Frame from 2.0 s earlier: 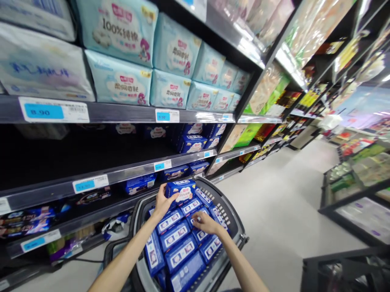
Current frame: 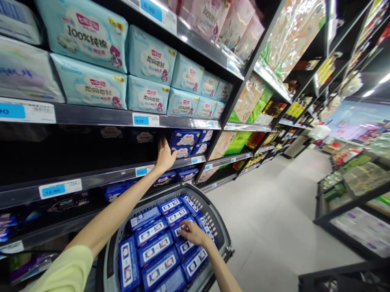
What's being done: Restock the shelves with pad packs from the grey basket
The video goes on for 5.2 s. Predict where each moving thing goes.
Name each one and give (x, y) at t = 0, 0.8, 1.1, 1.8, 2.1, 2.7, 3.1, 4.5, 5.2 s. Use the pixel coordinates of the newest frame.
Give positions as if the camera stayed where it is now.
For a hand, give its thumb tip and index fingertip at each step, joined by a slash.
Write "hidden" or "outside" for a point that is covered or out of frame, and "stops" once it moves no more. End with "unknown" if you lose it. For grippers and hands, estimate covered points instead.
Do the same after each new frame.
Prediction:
dark blue pad pack: (191, 204) (191, 204) (191, 204) (190, 205) (191, 202) (181, 195) (175, 203) (176, 214) (162, 192)
left hand: (177, 150)/(166, 135) (153, 222)/(158, 217) (153, 224)/(158, 219) (154, 222)/(157, 217) (154, 219)/(157, 214) (162, 215)/(163, 200) (164, 211)/(166, 199) (169, 222)/(168, 199) (150, 205)/(149, 185)
right hand: (179, 232)/(178, 228) (198, 227)/(198, 217) (197, 217)/(201, 209) (191, 214)/(196, 208) (192, 211)/(198, 203) (191, 193)/(199, 192) (186, 196)/(192, 195) (190, 200)/(194, 199) (198, 202)/(197, 202)

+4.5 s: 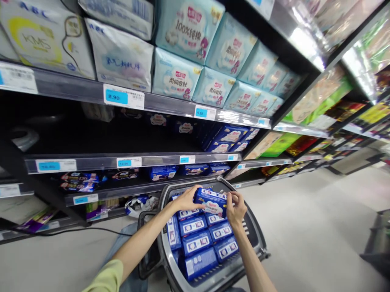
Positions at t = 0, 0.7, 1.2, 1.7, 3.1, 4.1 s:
dark blue pad pack: (211, 202) (208, 179) (182, 130) (186, 129) (190, 131) (190, 131)
left hand: (204, 207)/(203, 186) (197, 188)/(197, 171) (178, 134)/(174, 121) (180, 131)/(178, 120) (188, 210)/(190, 201) (191, 207)/(192, 201)
right hand: (228, 192)/(230, 192) (235, 196)/(231, 196) (234, 197)/(230, 196) (233, 202)/(229, 202) (220, 208)/(221, 202) (237, 224)/(241, 215)

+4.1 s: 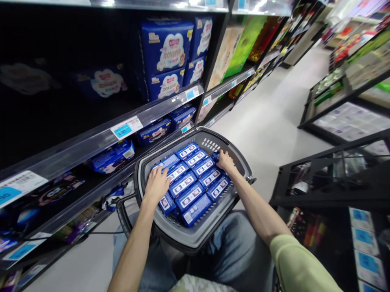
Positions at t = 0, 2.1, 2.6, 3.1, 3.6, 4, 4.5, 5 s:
dark blue pad pack: (218, 158) (180, 164) (171, 169) (163, 160) (169, 161) (168, 162) stops
left hand: (170, 177)/(169, 170) (180, 179)/(172, 159) (175, 172)/(161, 153) (152, 160)/(149, 156) (150, 161)/(155, 161) stops

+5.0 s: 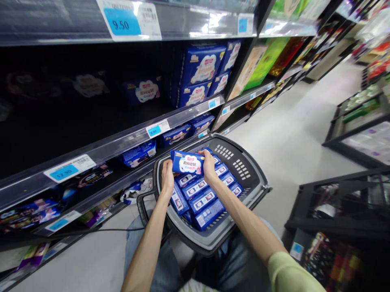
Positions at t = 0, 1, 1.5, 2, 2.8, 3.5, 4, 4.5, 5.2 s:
dark blue pad pack: (187, 163) (186, 163) (185, 159) (183, 160) (194, 160) (183, 163) (184, 165) (195, 160) (193, 157)
left hand: (170, 161)/(174, 161) (177, 161)/(171, 157) (175, 160)/(169, 153) (174, 165)/(168, 156) (189, 169)/(183, 156) (191, 172)/(176, 160) (180, 162)/(169, 154) (180, 168)/(179, 159) (194, 170)/(186, 167)
right hand: (204, 150)/(198, 154) (203, 150)/(198, 154) (197, 150)/(194, 153) (192, 161)/(191, 148) (199, 146)/(198, 146) (191, 153)/(186, 156) (191, 152)/(189, 153) unknown

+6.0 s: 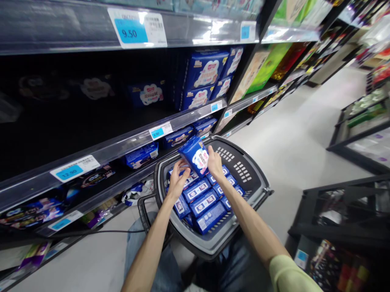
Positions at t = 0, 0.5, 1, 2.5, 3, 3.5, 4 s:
dark blue pad pack: (196, 156) (195, 169) (196, 170) (157, 102) stops
left hand: (190, 168)/(185, 160) (193, 173)/(185, 161) (195, 176)/(186, 160) (170, 112)/(167, 98) (190, 174)/(193, 171) (191, 179)/(195, 177) (184, 180)/(187, 178)
right hand: (209, 145)/(207, 160) (207, 150)/(210, 163) (214, 150)/(208, 159) (203, 150)/(202, 158) (200, 166)/(196, 164) (203, 168)/(201, 168) (198, 169)/(195, 171)

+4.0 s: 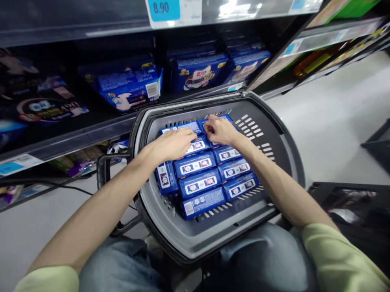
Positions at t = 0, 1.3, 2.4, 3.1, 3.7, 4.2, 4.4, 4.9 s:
dark blue pad pack: (216, 123) (216, 123) (201, 130) (229, 123) (194, 169) (195, 176) (198, 158) (185, 149)
left hand: (191, 143)/(195, 142) (173, 149)/(175, 151) (173, 150)/(175, 148) (177, 149)/(180, 135) (185, 169)/(202, 146) (175, 171)/(202, 158) (184, 171)/(191, 150) (181, 145)/(176, 125)
right hand: (211, 133)/(207, 134) (221, 124)/(212, 113) (218, 132)/(209, 120) (247, 117)/(255, 83) (201, 139)/(202, 132) (197, 144)/(194, 142) (198, 142)/(194, 144) (198, 138)/(192, 136)

